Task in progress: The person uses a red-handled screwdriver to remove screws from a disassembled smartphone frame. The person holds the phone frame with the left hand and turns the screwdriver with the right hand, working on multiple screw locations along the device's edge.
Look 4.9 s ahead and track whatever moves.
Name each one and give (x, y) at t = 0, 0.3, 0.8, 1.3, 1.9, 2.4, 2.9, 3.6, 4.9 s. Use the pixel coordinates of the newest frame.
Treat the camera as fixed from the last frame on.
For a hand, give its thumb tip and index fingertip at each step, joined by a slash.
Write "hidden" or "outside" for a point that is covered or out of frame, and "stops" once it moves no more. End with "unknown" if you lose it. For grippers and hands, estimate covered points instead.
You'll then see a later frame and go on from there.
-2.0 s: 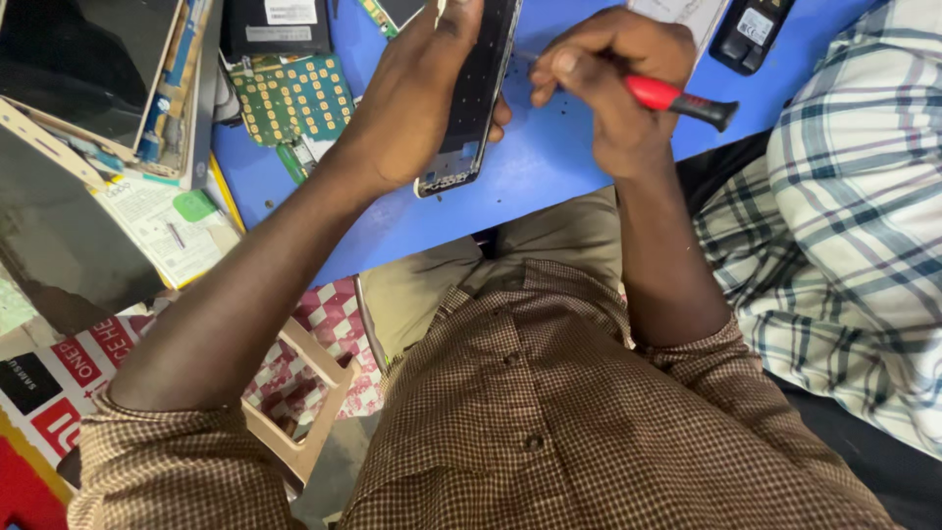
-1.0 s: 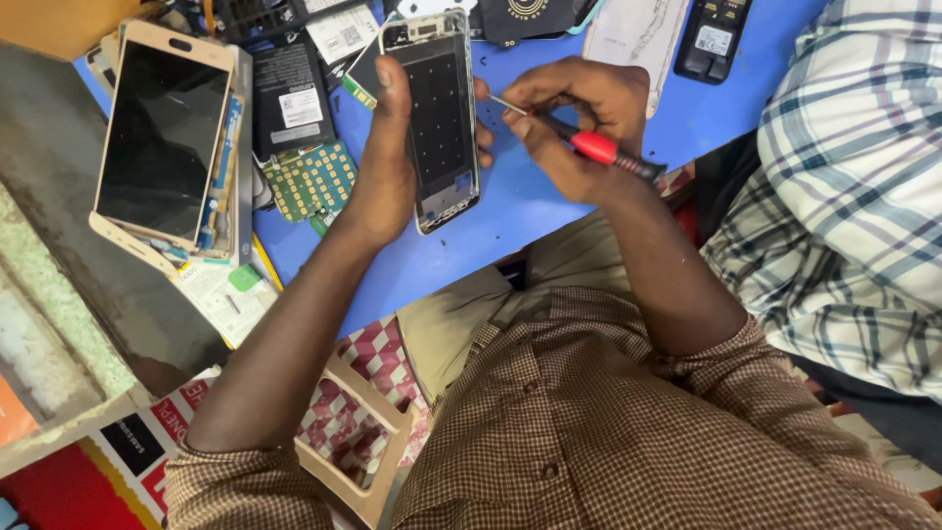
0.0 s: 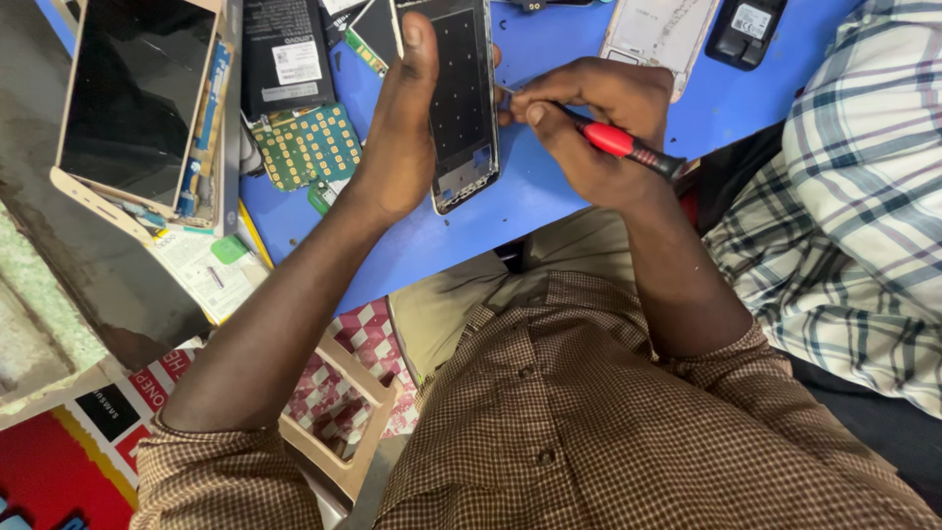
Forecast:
disassembled smartphone frame: (459, 93) (460, 93) (464, 99) (462, 109) (459, 105) (389, 80) (423, 40) (419, 26) (550, 30)
red and black screwdriver: (598, 132) (600, 134) (592, 147) (540, 197) (563, 184) (573, 140) (613, 119) (594, 99) (695, 105)
left hand: (398, 27)/(490, 65) (402, 29)/(489, 65) (408, 38)/(487, 70) (420, 39)/(476, 67) (416, 40)/(453, 45) (411, 55)/outside outside outside outside
right hand: (535, 98)/(527, 95) (539, 89)/(531, 88) (527, 116)/(526, 109) (510, 150)/(507, 150) (524, 141)/(517, 132) (518, 121)/(526, 94) (577, 102)/(586, 55) (551, 81)/(535, 56) (632, 77)/(632, 70)

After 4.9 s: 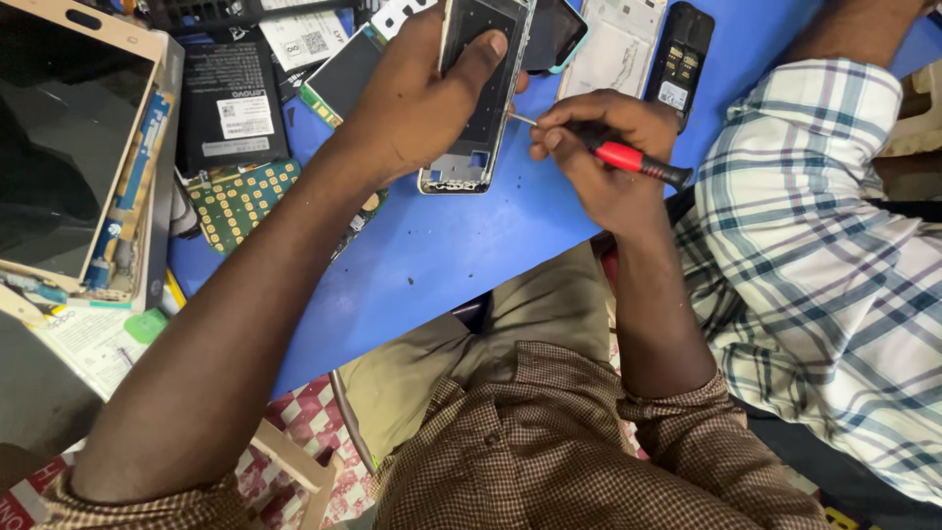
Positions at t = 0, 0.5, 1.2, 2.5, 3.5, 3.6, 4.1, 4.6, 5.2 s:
disassembled smartphone frame: (483, 81) (487, 86) (493, 97) (491, 118) stops
red and black screwdriver: (606, 150) (624, 146) (603, 165) (607, 156) (604, 170) (600, 172) (597, 153) (606, 152) (602, 161)
left hand: (499, 35)/(510, 44) (503, 31)/(504, 27) (494, 20)/(503, 37) (500, 56)/(508, 85) (508, 57)/(504, 89) (510, 54)/(504, 91) (508, 51)/(511, 83) stops
right hand: (554, 126)/(554, 120) (562, 117)/(559, 109) (555, 128)/(544, 125) (545, 127)/(533, 134) (541, 128)/(532, 151) (545, 132)/(536, 161) (547, 114)/(540, 137) (552, 112)/(539, 139) (543, 119)/(540, 149)

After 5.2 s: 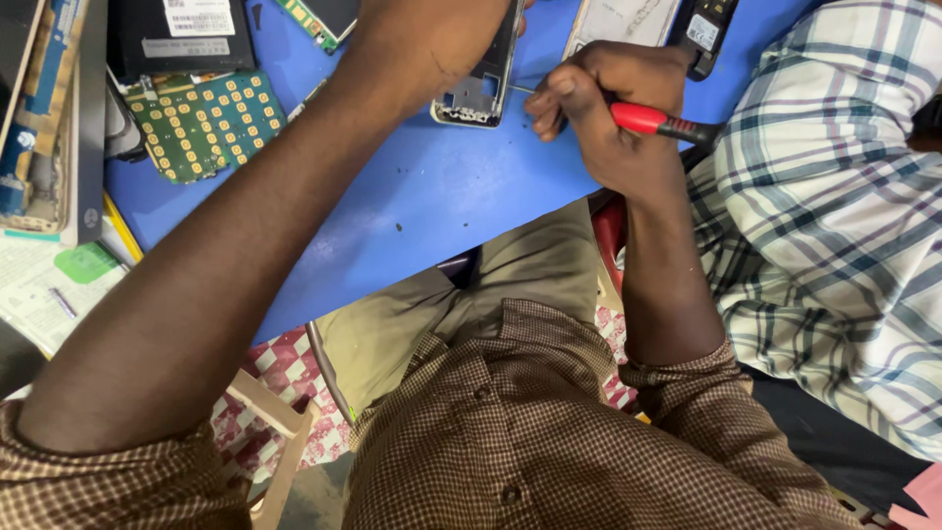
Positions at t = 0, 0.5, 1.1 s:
red and black screwdriver: (620, 113) (612, 103) (609, 129)
right hand: (560, 60)/(551, 98) (556, 57)/(552, 101) (540, 88)/(539, 127)

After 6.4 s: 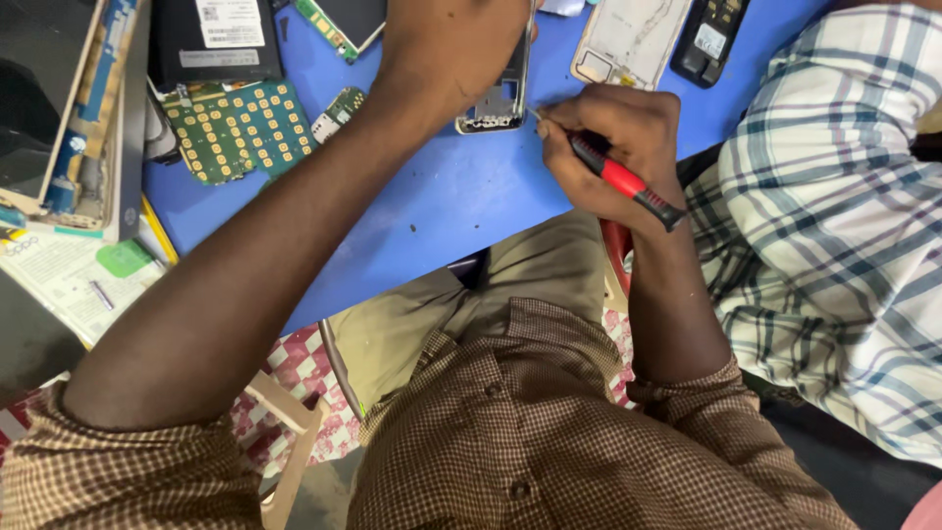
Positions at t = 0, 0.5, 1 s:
right hand: (548, 123)/(552, 116) (543, 135)/(549, 129) (550, 135)/(553, 136)

